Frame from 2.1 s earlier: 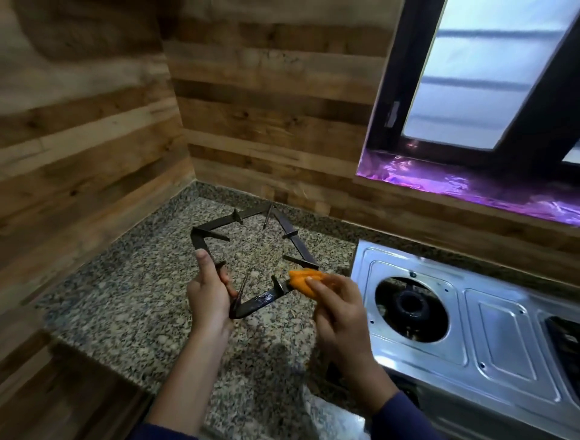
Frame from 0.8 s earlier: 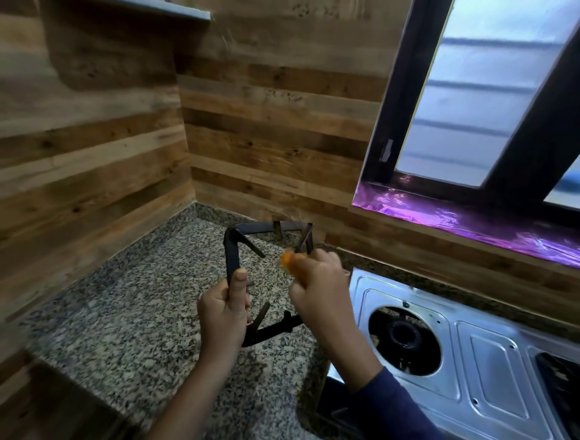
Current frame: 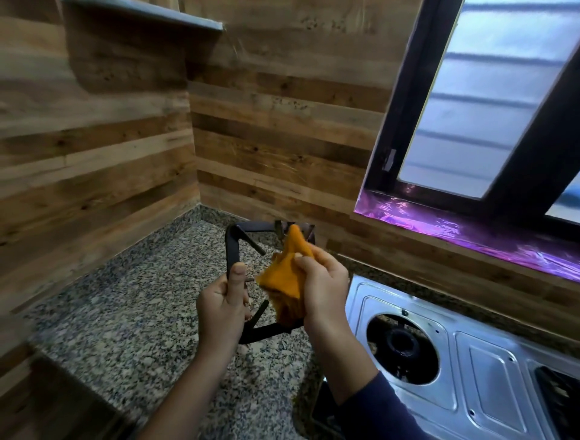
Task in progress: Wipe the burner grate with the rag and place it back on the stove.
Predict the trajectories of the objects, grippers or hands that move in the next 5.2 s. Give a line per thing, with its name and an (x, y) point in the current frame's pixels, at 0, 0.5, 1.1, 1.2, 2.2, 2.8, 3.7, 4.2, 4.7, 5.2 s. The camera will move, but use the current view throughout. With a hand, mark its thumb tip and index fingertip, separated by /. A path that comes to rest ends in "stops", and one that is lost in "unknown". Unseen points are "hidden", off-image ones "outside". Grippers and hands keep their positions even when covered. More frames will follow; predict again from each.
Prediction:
black square burner grate: (269, 279) (275, 288) (276, 267) (281, 271) (272, 264) (304, 256) (468, 368) outside (494, 391) (421, 350)
orange rag: (287, 275) (268, 245) (337, 262) (333, 264) (306, 238) (336, 274) outside outside outside outside
left hand: (241, 266)/(245, 297) (243, 269)/(244, 304) (231, 251)/(244, 288) (235, 251)/(248, 291) (224, 243)/(240, 270) (251, 240)/(270, 259) (417, 330)/(431, 353) (491, 382)/(512, 421) (442, 350)/(461, 379) (373, 335)/(368, 332)
right hand: (296, 254)/(297, 238) (275, 261)/(265, 227) (342, 253)/(342, 245) (333, 252)/(332, 246) (304, 239)/(310, 218) (349, 298)/(347, 269) outside outside outside/(557, 428) (473, 347)/(470, 338)

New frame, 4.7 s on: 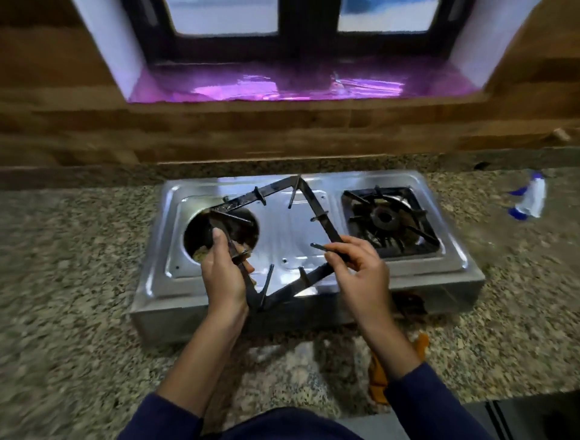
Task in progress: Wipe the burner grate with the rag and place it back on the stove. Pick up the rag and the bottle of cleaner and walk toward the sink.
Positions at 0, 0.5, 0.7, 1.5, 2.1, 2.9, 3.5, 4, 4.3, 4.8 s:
black square burner grate: (279, 241) (229, 237) (230, 240) (236, 235) (238, 237) (232, 235) (222, 232) stops
orange rag: (390, 370) (390, 370) (390, 370) (390, 370) (390, 370) (390, 370) (390, 370) (409, 364) (406, 363) (473, 358)
left hand: (216, 230)/(240, 248) (150, 248)/(143, 247) (162, 260)/(152, 267) (185, 261)/(172, 268) (187, 258)/(174, 267) (182, 257)/(171, 264) (330, 308)/(330, 293) (392, 392)/(386, 377) (398, 386)/(392, 359) (460, 351)/(444, 343)
right hand: (330, 255)/(326, 246) (260, 208)/(253, 202) (255, 207)/(247, 200) (253, 203)/(246, 202) (272, 205)/(254, 203) (253, 215)/(242, 199) (362, 297)/(356, 287) (404, 366)/(429, 351) (419, 358)/(426, 348) (487, 365)/(510, 345)

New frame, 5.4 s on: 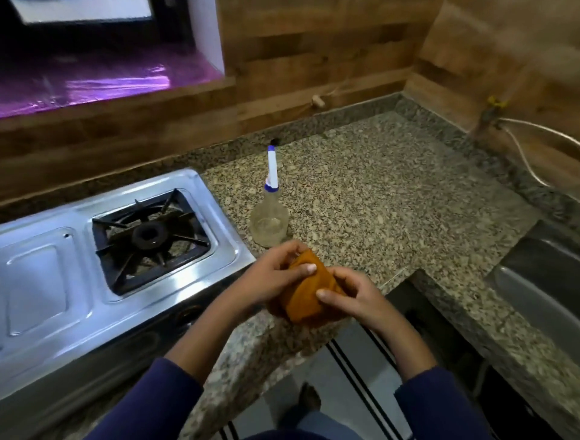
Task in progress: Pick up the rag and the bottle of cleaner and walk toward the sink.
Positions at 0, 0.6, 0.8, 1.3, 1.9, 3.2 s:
orange rag: (308, 290) (351, 237) (332, 237) (314, 236) (404, 267) outside
clear spray bottle with white and blue nozzle: (270, 207) (270, 207) (270, 207) (271, 207) (427, 232) outside
left hand: (317, 265)/(313, 261) (305, 242)/(303, 238) (310, 233)/(295, 230) (311, 249)/(310, 239) (380, 257)/(376, 256) (568, 383)/(558, 347)
right hand: (318, 289)/(313, 281) (333, 229)/(317, 223) (318, 236)/(310, 226) (254, 193)/(266, 181) (431, 221)/(434, 223) outside

